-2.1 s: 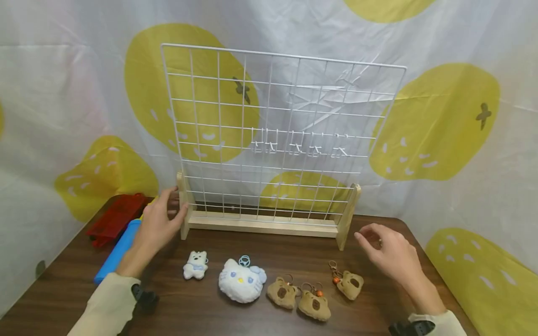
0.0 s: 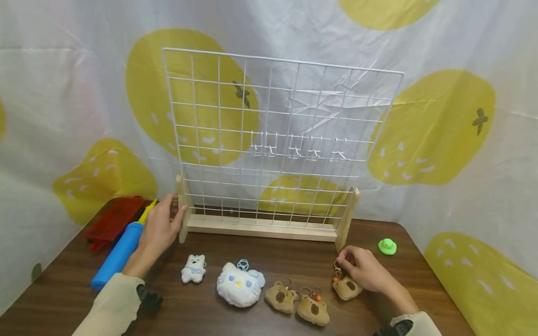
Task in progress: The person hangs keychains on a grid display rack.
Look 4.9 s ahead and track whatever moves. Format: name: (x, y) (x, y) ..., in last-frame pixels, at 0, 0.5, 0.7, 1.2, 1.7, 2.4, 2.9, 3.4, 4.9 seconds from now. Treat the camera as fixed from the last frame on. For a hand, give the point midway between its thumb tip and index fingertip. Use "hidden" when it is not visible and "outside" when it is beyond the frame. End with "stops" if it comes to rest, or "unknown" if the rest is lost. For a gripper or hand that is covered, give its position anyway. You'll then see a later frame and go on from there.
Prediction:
brown capybara plush keychain: (346, 287) (347, 288) (347, 289) (345, 284) (336, 272) (332, 211) (339, 183) (332, 191) (332, 188)
right hand: (337, 256) (336, 260) (336, 261) (336, 261) (335, 241) (344, 192) (352, 153) (343, 158) (311, 259)

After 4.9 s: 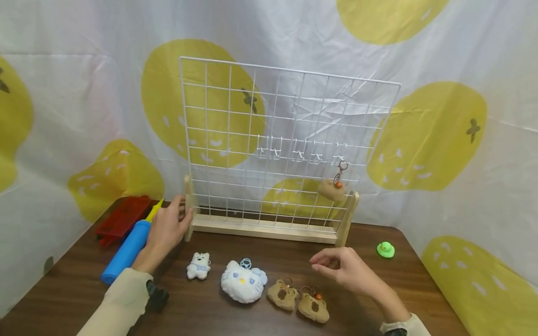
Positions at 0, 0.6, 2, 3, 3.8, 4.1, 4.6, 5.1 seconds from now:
brown capybara plush keychain: (314, 307) (314, 307) (314, 307) (308, 249) (312, 194) (317, 191) (314, 189) (311, 188)
right hand: (312, 259) (316, 282) (319, 285) (319, 226) (323, 168) (323, 161) (320, 160) (324, 160)

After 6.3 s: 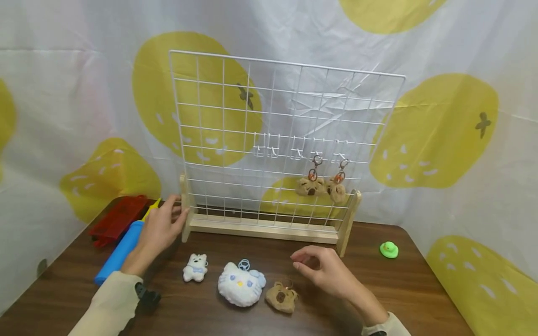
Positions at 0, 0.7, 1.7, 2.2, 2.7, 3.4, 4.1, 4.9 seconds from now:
brown capybara plush keychain: (282, 298) (282, 298) (281, 295) (282, 293) (283, 292) (292, 253) (295, 191) (299, 188)
right hand: (294, 257) (287, 272) (294, 279) (296, 275) (296, 266) (297, 233) (301, 173) (299, 162)

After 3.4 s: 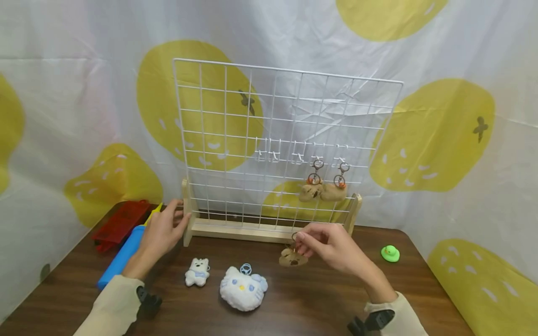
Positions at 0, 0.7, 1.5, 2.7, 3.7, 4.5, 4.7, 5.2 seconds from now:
brown capybara plush keychain: (293, 257) (296, 195) (300, 192) (295, 190) stops
right hand: (298, 236) (302, 177) (300, 166) (296, 190) (255, 252) (250, 261) (251, 263) (254, 265)

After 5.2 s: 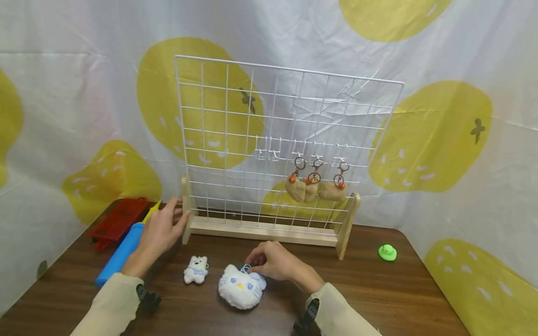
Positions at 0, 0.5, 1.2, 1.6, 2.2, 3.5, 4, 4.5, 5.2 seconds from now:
white Hello Kitty plush keychain: (241, 287) (241, 288) (245, 282) (250, 256) (253, 243) (260, 187) (260, 189) (267, 189) (267, 189)
right hand: (253, 263) (256, 264) (259, 245) (261, 233) (264, 214) (280, 157) (280, 160) (261, 189) (224, 258)

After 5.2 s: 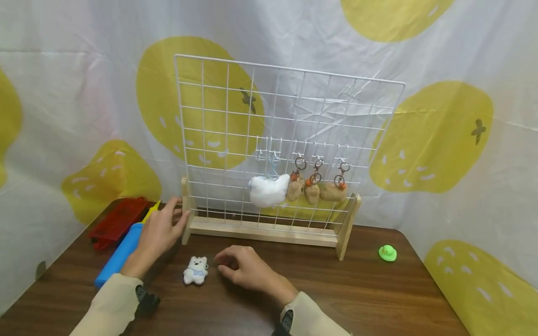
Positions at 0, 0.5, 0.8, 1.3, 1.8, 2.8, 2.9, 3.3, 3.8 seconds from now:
small white bear keychain: (196, 271) (196, 271) (196, 271) (197, 270) (196, 270) (243, 221) (244, 217) (249, 214) (254, 212)
right hand: (224, 258) (217, 264) (221, 268) (224, 265) (226, 265) (254, 212) (256, 209) (259, 203) (263, 200)

